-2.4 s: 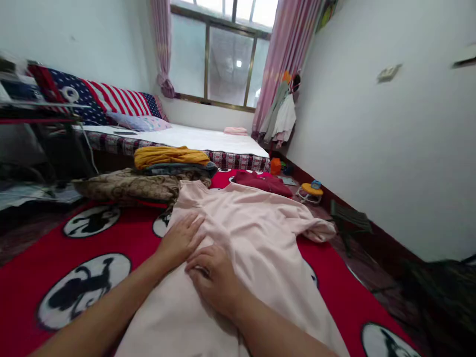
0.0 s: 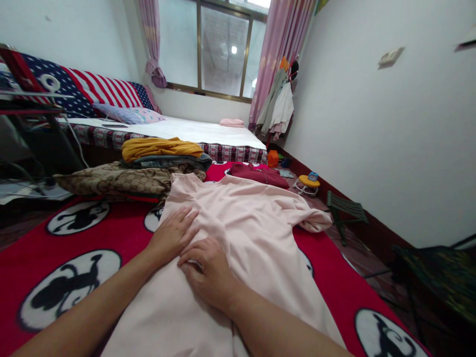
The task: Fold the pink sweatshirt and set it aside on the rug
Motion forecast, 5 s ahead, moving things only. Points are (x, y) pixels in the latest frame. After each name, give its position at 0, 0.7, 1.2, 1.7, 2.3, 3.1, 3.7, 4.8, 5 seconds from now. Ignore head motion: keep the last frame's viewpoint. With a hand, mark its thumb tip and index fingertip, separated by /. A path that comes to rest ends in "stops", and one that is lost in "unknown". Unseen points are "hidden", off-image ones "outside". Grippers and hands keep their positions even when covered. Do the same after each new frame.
pink sweatshirt: (238, 243) (238, 243) (238, 243) (227, 257) (226, 257) (223, 234) (230, 238) (235, 305) (229, 305)
left hand: (198, 227)/(199, 214) (198, 228)/(198, 213) (190, 220)/(194, 213) (174, 216)/(168, 205) (171, 218)/(175, 206) (184, 196)/(194, 186) (191, 206)/(194, 197) outside outside
right hand: (184, 267)/(177, 270) (183, 267)/(176, 269) (185, 267)/(177, 270) (285, 244)/(291, 230) (263, 210)/(260, 205) (258, 171)/(261, 168) (240, 200)/(249, 193) outside outside

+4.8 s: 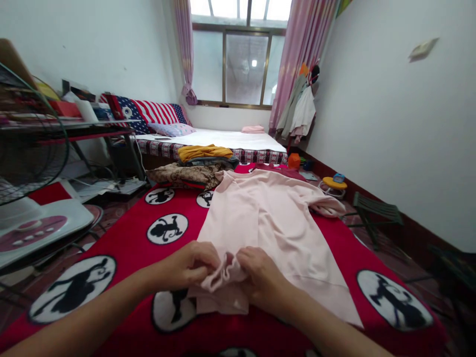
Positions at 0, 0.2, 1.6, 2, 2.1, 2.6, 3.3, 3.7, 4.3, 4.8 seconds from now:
pink sweatshirt: (264, 223) (263, 217) (263, 210) (263, 216) (263, 216) (255, 220) (256, 219) (258, 217) (260, 216) (259, 220)
left hand: (211, 273)/(219, 283) (215, 251)/(225, 256) (237, 193)/(234, 185) (235, 207)/(233, 198) (232, 211)/(231, 202) (222, 205)/(221, 197) (223, 179)/(224, 173) (230, 189)/(230, 180) (232, 202)/(232, 196) (231, 214)/(231, 201)
right hand: (238, 287)/(231, 274) (233, 280)/(225, 269) (213, 253)/(208, 237) (221, 234)/(217, 234) (239, 214)/(234, 210) (246, 199)/(241, 193) (246, 194)/(247, 187) (243, 197)/(245, 187) (236, 205)/(236, 196) (237, 206)/(235, 200)

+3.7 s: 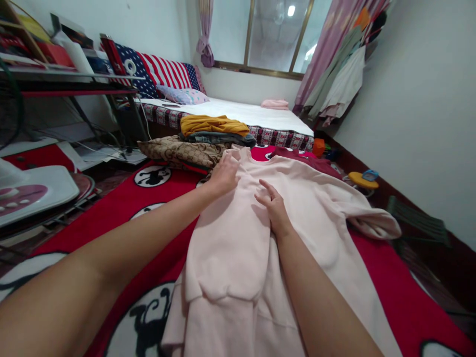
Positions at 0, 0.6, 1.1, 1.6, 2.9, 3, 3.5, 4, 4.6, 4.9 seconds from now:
pink sweatshirt: (271, 223) (274, 222) (272, 226) (273, 226) (266, 215) (266, 215) (272, 217) (269, 220) (271, 222) (272, 221)
left hand: (240, 179)/(241, 167) (240, 197)/(240, 188) (236, 213)/(238, 195) (173, 351)/(211, 336) (250, 186)/(251, 180) (251, 186)/(252, 181) (242, 165)/(245, 166) (235, 168)/(237, 163) (239, 175)/(243, 170) (240, 179)/(244, 170)
right hand: (256, 195)/(259, 180) (245, 203)/(246, 190) (245, 204)/(245, 194) (232, 205)/(233, 191) unknown

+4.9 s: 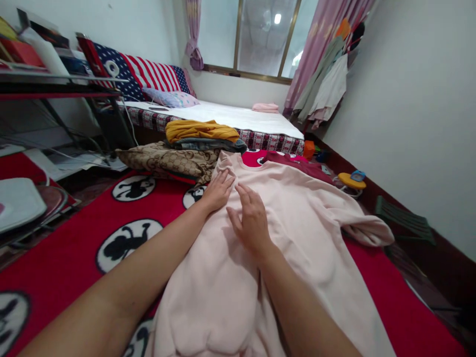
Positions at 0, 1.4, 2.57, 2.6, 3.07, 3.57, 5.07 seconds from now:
pink sweatshirt: (266, 231) (264, 237) (259, 246) (259, 247) (261, 251) (239, 250) (248, 242)
left hand: (231, 188)/(235, 178) (226, 200)/(229, 189) (221, 192)/(215, 181) (222, 193)/(215, 181) (213, 173)/(211, 175) (200, 163)/(189, 142) (258, 230)/(265, 228)
right hand: (233, 209)/(236, 191) (320, 215)/(315, 207) (344, 281)/(340, 253) (347, 287)/(346, 257) (358, 300)/(371, 322) (276, 275)/(271, 268) (258, 194)/(256, 185)

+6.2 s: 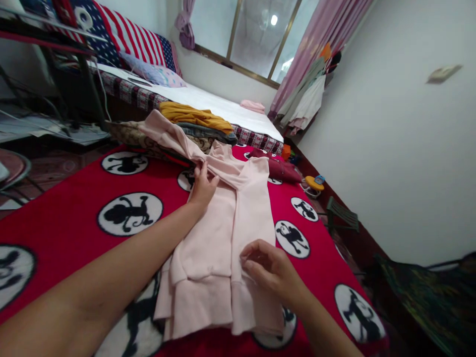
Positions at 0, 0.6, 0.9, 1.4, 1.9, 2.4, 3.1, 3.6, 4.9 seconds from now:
pink sweatshirt: (225, 218) (224, 220) (220, 209) (224, 209) (226, 214) (237, 213) (234, 210) (234, 206) (232, 217)
left hand: (216, 178)/(210, 161) (192, 165)/(176, 149) (163, 154)/(154, 142) (184, 127)/(167, 127) (204, 105)/(204, 110) (217, 271)/(230, 268) (246, 212)/(253, 207) (247, 216)/(247, 188) (224, 218)/(236, 210)
right hand: (251, 260)/(250, 257) (260, 226)/(259, 221) (228, 191)/(229, 181) (230, 191)/(225, 191) (260, 182)/(250, 182) (263, 185)/(260, 182) (275, 171)/(278, 176) (267, 152)/(268, 151) (274, 235)/(261, 222)

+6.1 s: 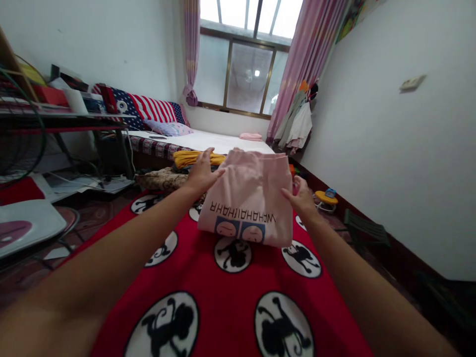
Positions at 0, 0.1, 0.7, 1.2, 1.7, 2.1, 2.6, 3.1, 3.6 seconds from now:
pink sweatshirt: (249, 201) (248, 204) (243, 207) (241, 209) (245, 218) (249, 219) (247, 219) (247, 225) (247, 226)
left hand: (230, 176)/(224, 162) (238, 190)/(233, 176) (234, 214)/(232, 208) (221, 209)/(221, 204) (227, 209)/(224, 198) (220, 205)/(218, 202) (207, 192)/(207, 190) (237, 221)/(237, 215) (232, 232)/(233, 210)
right hand: (277, 190)/(283, 180) (270, 196)/(278, 183) (248, 234)/(251, 214) (265, 229)/(258, 217) (256, 204)/(253, 202) (222, 223)/(234, 215) (231, 212)/(233, 220) (238, 220)/(237, 210) (267, 208)/(269, 205)

